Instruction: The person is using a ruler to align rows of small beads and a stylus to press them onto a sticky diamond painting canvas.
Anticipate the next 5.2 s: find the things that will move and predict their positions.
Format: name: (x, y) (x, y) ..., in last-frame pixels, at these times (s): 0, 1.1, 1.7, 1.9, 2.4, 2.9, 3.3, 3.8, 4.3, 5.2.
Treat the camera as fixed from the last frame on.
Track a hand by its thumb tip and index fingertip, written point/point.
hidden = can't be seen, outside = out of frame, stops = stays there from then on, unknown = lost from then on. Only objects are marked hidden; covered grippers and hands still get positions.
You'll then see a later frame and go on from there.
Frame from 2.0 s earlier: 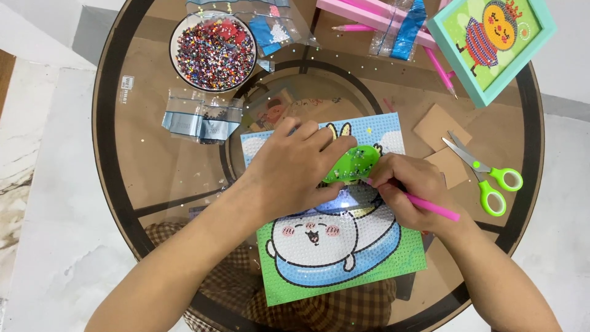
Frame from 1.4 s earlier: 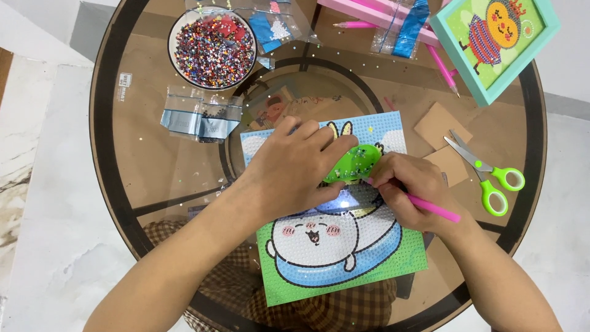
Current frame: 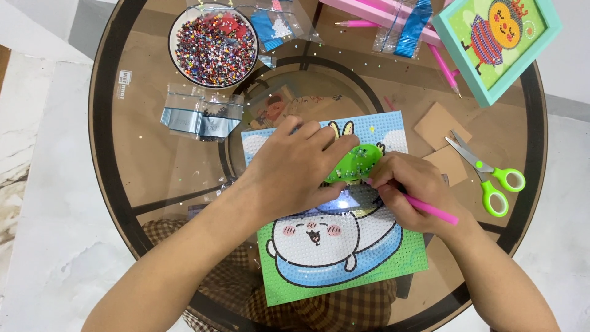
green bead tray: (353, 162) (352, 162) (349, 158) (348, 158) (326, 142) (317, 140) (314, 139) (311, 137) (349, 159) (350, 161)
pink stylus pen: (411, 200) (455, 193) (456, 187) (454, 187) (505, 170) (478, 171) (480, 174) (489, 162) (420, 190) (424, 185)
clear purple ruler: (330, 200) (330, 200) (330, 200) (330, 200) (330, 200) (327, 200) (325, 204) (323, 210) stops
left hand: (343, 186)/(352, 140) (343, 184)/(350, 140) (338, 180)/(347, 137) (338, 180)/(348, 135) (325, 167)/(310, 122) (330, 200)/(330, 101) (330, 209)/(329, 98) (301, 160)/(292, 118) (336, 183)/(338, 138) (335, 183)/(340, 140)
right hand: (387, 180)/(378, 189) (425, 181)/(413, 187) (431, 178)/(422, 185) (430, 179)/(421, 184) (475, 140)/(443, 147) (425, 183)/(446, 173) (425, 198)/(447, 179) (477, 136)/(447, 138) (386, 174)/(381, 179) (389, 170)/(381, 178)

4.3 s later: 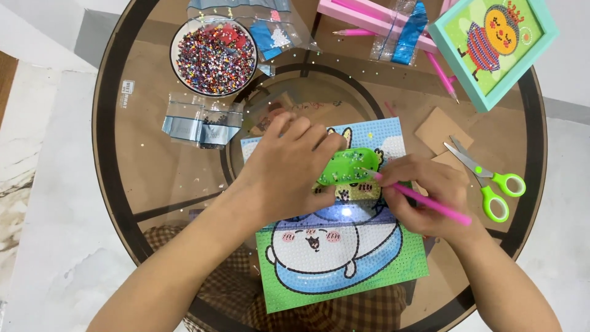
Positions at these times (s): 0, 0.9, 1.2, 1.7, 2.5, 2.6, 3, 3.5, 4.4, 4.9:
green bead tray: (348, 166) (350, 168) (349, 168) (344, 161) (343, 161) (344, 161) (344, 163) (343, 163) (341, 164) (321, 156)
pink stylus pen: (419, 196) (423, 191) (425, 189) (473, 176) (457, 181) (458, 180) (457, 184) (478, 174) (440, 181) (467, 185)
left hand: (336, 190)/(337, 145) (335, 190)/(339, 147) (335, 190)/(339, 147) (329, 185)/(334, 141) (328, 185)/(332, 144) (329, 186)/(332, 143) (331, 191)/(331, 148) (330, 187)/(330, 147) (327, 189)/(329, 142) (318, 191)/(309, 125)
right hand: (385, 181)/(380, 186) (388, 177)/(381, 185) (395, 178)/(384, 185) (443, 175)/(431, 187) (429, 183)/(420, 191) (429, 182)/(420, 191) (428, 187)/(419, 193) (448, 172)/(432, 179) (418, 176)/(407, 184) (436, 205)/(442, 193)

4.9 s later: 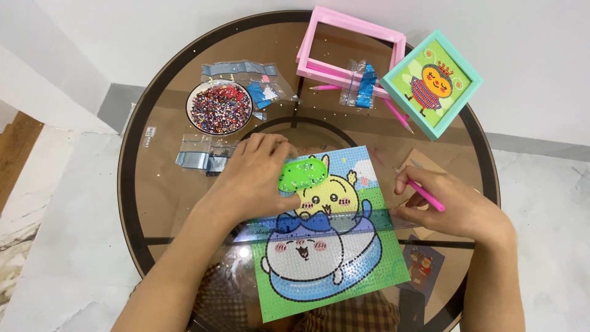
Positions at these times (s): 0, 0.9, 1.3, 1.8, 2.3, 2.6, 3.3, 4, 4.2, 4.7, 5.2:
green bead tray: (302, 174) (305, 175) (303, 176) (319, 185) (331, 191) (330, 190) (328, 189) (327, 188) (326, 188) (325, 187) (320, 182)
pink stylus pen: (420, 190) (420, 191) (418, 189) (415, 182) (402, 193) (402, 198) (387, 189) (385, 189) (388, 188) (405, 181) (406, 177)
left hand: (301, 202)/(292, 151) (314, 232)/(310, 142) (307, 204)/(301, 151) (314, 207)/(315, 168) (323, 210)/(324, 175) (322, 208)/(323, 173) (319, 207)/(323, 171) (318, 206)/(322, 171) (317, 205)/(322, 171) (315, 203)/(322, 170) (313, 200)/(317, 167)
right hand: (400, 210)/(403, 199) (401, 216)/(405, 201) (400, 207)/(404, 198) (387, 191)/(390, 190) (366, 191)/(357, 180) (361, 190)/(360, 188) (356, 196)/(354, 193) (353, 198)/(351, 194) (356, 196)/(353, 192) (374, 192)/(366, 188) (374, 188)/(372, 185)

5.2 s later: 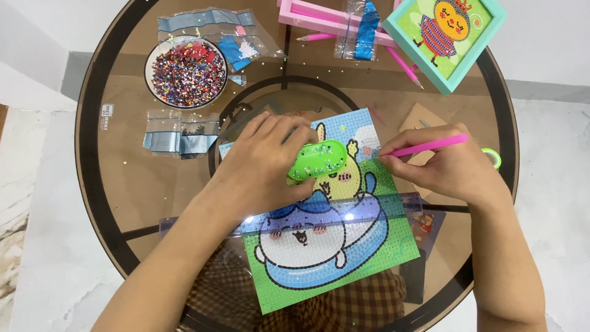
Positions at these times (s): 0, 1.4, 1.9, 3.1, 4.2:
green bead tray: (317, 160) (296, 148) (297, 148) (315, 158) (315, 159)
pink stylus pen: (421, 148) (440, 160) (440, 150) (382, 154) (371, 168)
clear purple ruler: (290, 218) (289, 213) (291, 199) (282, 211) (282, 211)
left hand: (311, 181)/(313, 142) (317, 205)/(300, 105) (313, 206)/(300, 105) (305, 179)/(308, 141) (309, 183)/(310, 141)
right hand: (382, 162)/(380, 159) (408, 178)/(406, 166) (405, 167)/(409, 152) (368, 156)/(358, 150) (351, 167)/(346, 170)

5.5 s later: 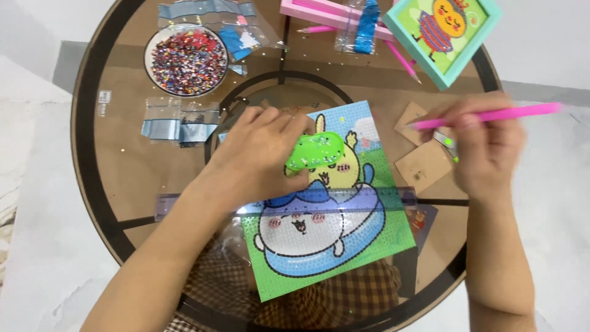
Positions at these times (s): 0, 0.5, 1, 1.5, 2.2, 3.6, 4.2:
pink stylus pen: (483, 116) (433, 176) (429, 176) (416, 183) (410, 190) stops
right hand: (462, 113)/(449, 119) (419, 172)/(410, 174) (417, 172)/(406, 177) (402, 181)/(394, 180) (393, 186)/(388, 183) stops

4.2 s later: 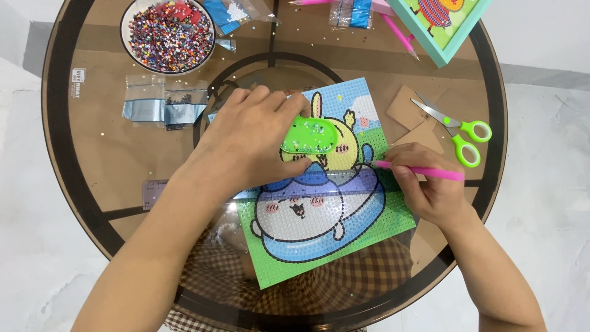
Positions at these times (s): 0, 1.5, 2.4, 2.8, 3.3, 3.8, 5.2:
green bead tray: (308, 136) (295, 140) (288, 140) (290, 131) (297, 123) stops
pink stylus pen: (415, 170) (439, 141) (445, 146) (378, 122) (356, 123) (352, 122) (411, 152)
left hand: (307, 164)/(301, 118) (301, 165)/(281, 122) (276, 167)/(273, 106) (278, 162)/(275, 116) (291, 154)/(281, 105) stops
right hand: (399, 166)/(392, 164) (398, 176)/(427, 158) (419, 149)/(436, 161) (368, 121)/(361, 114) (337, 120)/(328, 123) (333, 120)/(328, 125) (391, 145)/(384, 155)

